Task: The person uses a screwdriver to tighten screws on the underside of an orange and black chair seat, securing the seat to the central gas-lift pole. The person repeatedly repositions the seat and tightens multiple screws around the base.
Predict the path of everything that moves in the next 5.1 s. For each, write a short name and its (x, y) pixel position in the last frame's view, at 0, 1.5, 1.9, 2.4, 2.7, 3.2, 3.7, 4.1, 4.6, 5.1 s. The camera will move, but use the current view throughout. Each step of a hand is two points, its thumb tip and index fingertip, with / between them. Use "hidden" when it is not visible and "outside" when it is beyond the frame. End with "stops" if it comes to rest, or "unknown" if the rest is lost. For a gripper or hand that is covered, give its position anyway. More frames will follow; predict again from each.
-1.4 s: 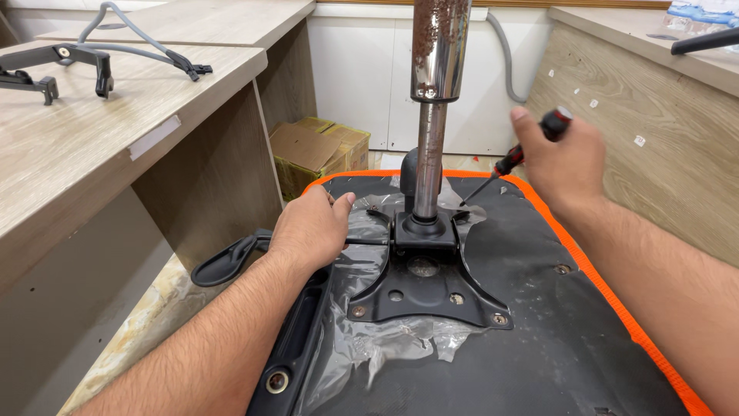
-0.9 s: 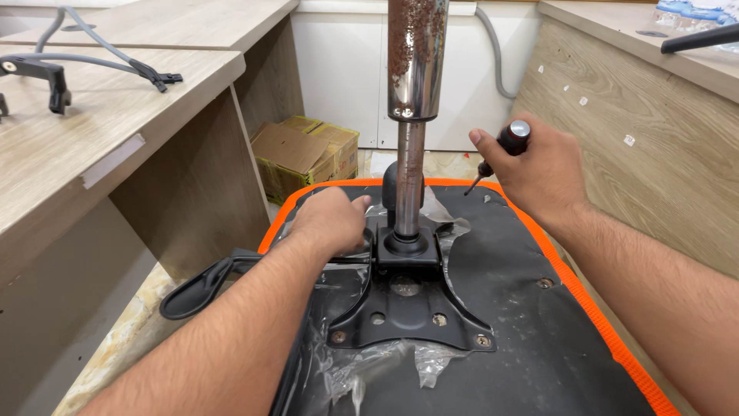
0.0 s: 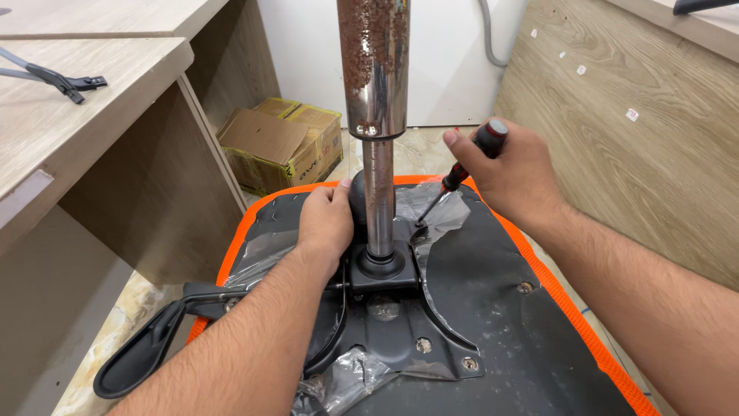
orange and black office chair: (381, 285) (402, 288) stops
left hand: (345, 181)/(350, 202) (368, 191)/(363, 211) stops
right hand: (450, 138)/(471, 161) (457, 127)/(457, 135) (451, 132)/(461, 139) (462, 130)/(467, 134) (467, 126)/(456, 138) (484, 115)/(460, 133) (477, 104)/(462, 128) (489, 109)/(467, 135) (480, 104)/(463, 132) (469, 93)/(451, 124)

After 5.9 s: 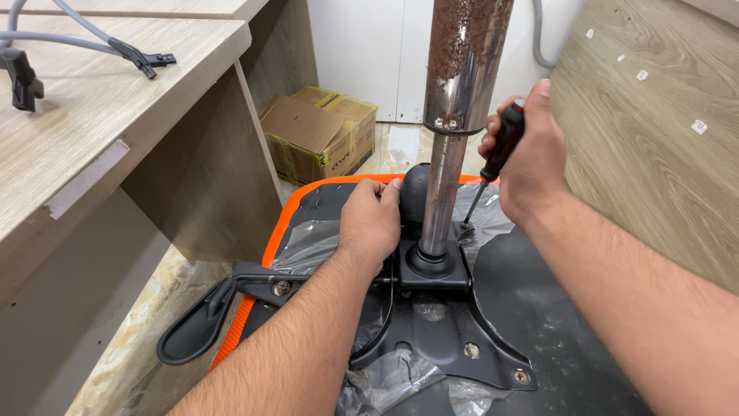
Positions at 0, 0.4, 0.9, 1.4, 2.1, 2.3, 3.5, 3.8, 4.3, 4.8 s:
red and black screwdriver: (492, 168) (490, 168) (492, 168) (495, 167) (504, 174) (530, 200) (540, 268) (541, 275) (540, 274) (562, 284)
orange and black office chair: (432, 284) (432, 285) (431, 284) (431, 285) (434, 287) (438, 294) (427, 341) (422, 349) stops
left hand: (395, 182)/(393, 200) (396, 183)/(392, 201) (395, 182)/(391, 199) (395, 183)/(391, 200) (398, 185)/(384, 196) (404, 200)/(386, 209) (400, 289)/(373, 287) (392, 299)/(368, 299) (397, 304)/(372, 303) (394, 305)/(370, 296)
right hand: (547, 83)/(509, 114) (532, 88)/(512, 115) (538, 84)/(512, 112) (554, 77)/(513, 113) (578, 105)/(535, 126) (653, 132)/(589, 148) (592, 235)/(562, 249) (594, 241)/(561, 257) (588, 243)/(555, 258) (620, 260)/(589, 258)

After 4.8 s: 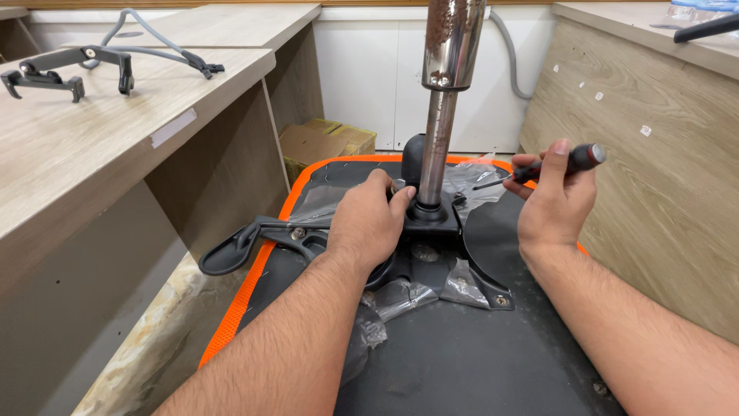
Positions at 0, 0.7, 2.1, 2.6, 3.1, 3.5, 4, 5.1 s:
red and black screwdriver: (529, 173) (522, 170) (531, 192) (535, 198) (539, 192) (520, 192) (516, 195) (499, 203)
left hand: (409, 190)/(389, 195) (415, 179)/(399, 197) (402, 192)/(398, 188) (400, 191)/(395, 183) (417, 189)/(404, 182) (445, 189)/(435, 193) (439, 205)/(438, 180) (452, 203)/(437, 200)
right hand: (563, 140)/(547, 154) (531, 146)/(524, 152) (572, 130)/(554, 141) (580, 151)/(556, 164) (583, 148)/(574, 153) (547, 143)/(580, 122) (537, 146)/(573, 124) (522, 158)/(538, 148)

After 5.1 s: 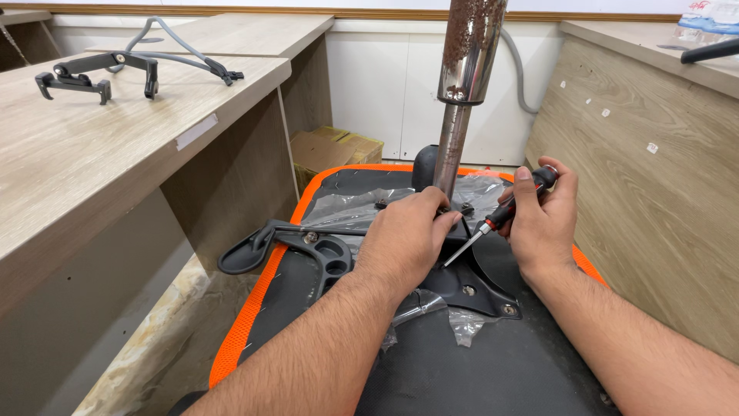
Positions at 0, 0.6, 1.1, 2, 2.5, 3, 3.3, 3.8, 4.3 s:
red and black screwdriver: (501, 215) (523, 206) (519, 217) (507, 199) (558, 182) (549, 203) (550, 212) (532, 211) (525, 217)
left hand: (455, 214)/(441, 211) (444, 215)/(435, 213) (434, 216)/(431, 216) (491, 254)/(476, 262) (462, 247)/(461, 246) (479, 271)/(473, 257) (467, 240)/(471, 237) (488, 292)/(482, 281) (498, 299)/(486, 288)
right hand: (521, 172)/(537, 163) (565, 164)/(563, 168) (566, 151)/(542, 155) (556, 116)/(527, 115) (633, 74)/(582, 112) (600, 105)/(564, 140) (607, 115)/(569, 150) (592, 105)/(550, 144) (560, 109)/(528, 150)

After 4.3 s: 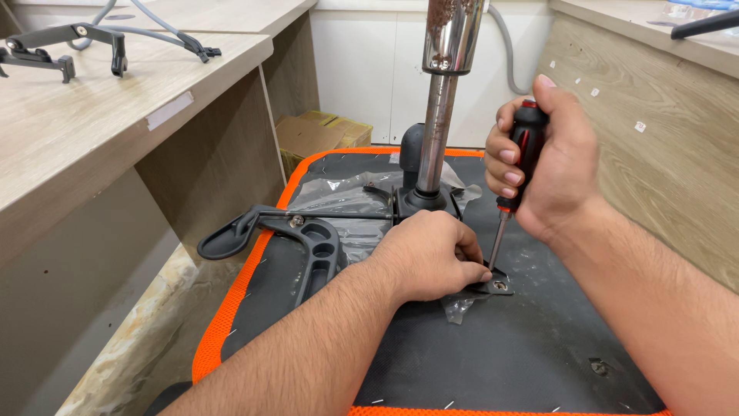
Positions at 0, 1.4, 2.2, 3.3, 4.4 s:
red and black screwdriver: (510, 196) (507, 195) (498, 198) (493, 196) (500, 194)
left hand: (484, 280)/(473, 270) (478, 289)/(468, 275) stops
right hand: (546, 82)/(514, 127) (547, 77)/(511, 124) (530, 80)/(500, 126) (530, 79)/(498, 127) (537, 79)/(506, 128)

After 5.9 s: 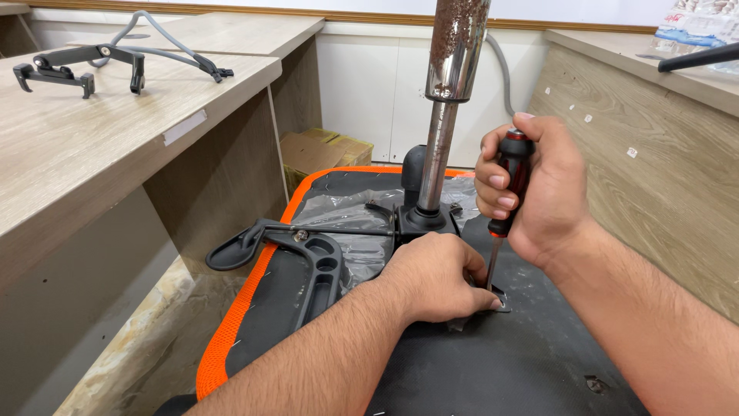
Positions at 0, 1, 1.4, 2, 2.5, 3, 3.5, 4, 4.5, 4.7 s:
red and black screwdriver: (502, 220) (510, 225) (515, 219) (523, 218) (522, 218) (512, 211) (513, 219) (527, 216) (553, 195) (559, 189)
left hand: (496, 312)/(477, 292) (505, 312)/(486, 300) (495, 296)/(486, 285) (457, 248)/(462, 242) (471, 291)/(467, 282) (479, 301)/(465, 285) (478, 311)/(473, 287) (496, 277)/(494, 264) (512, 283)/(510, 275) (517, 289)/(511, 276)
right hand: (525, 119)/(494, 155) (523, 126)/(501, 165) (547, 117)/(516, 154) (562, 117)/(531, 152) (559, 117)/(528, 151) (532, 113)/(506, 147) (526, 124)/(506, 158) (550, 115)/(528, 147) (602, 83)/(578, 116) (617, 72)/(588, 108)

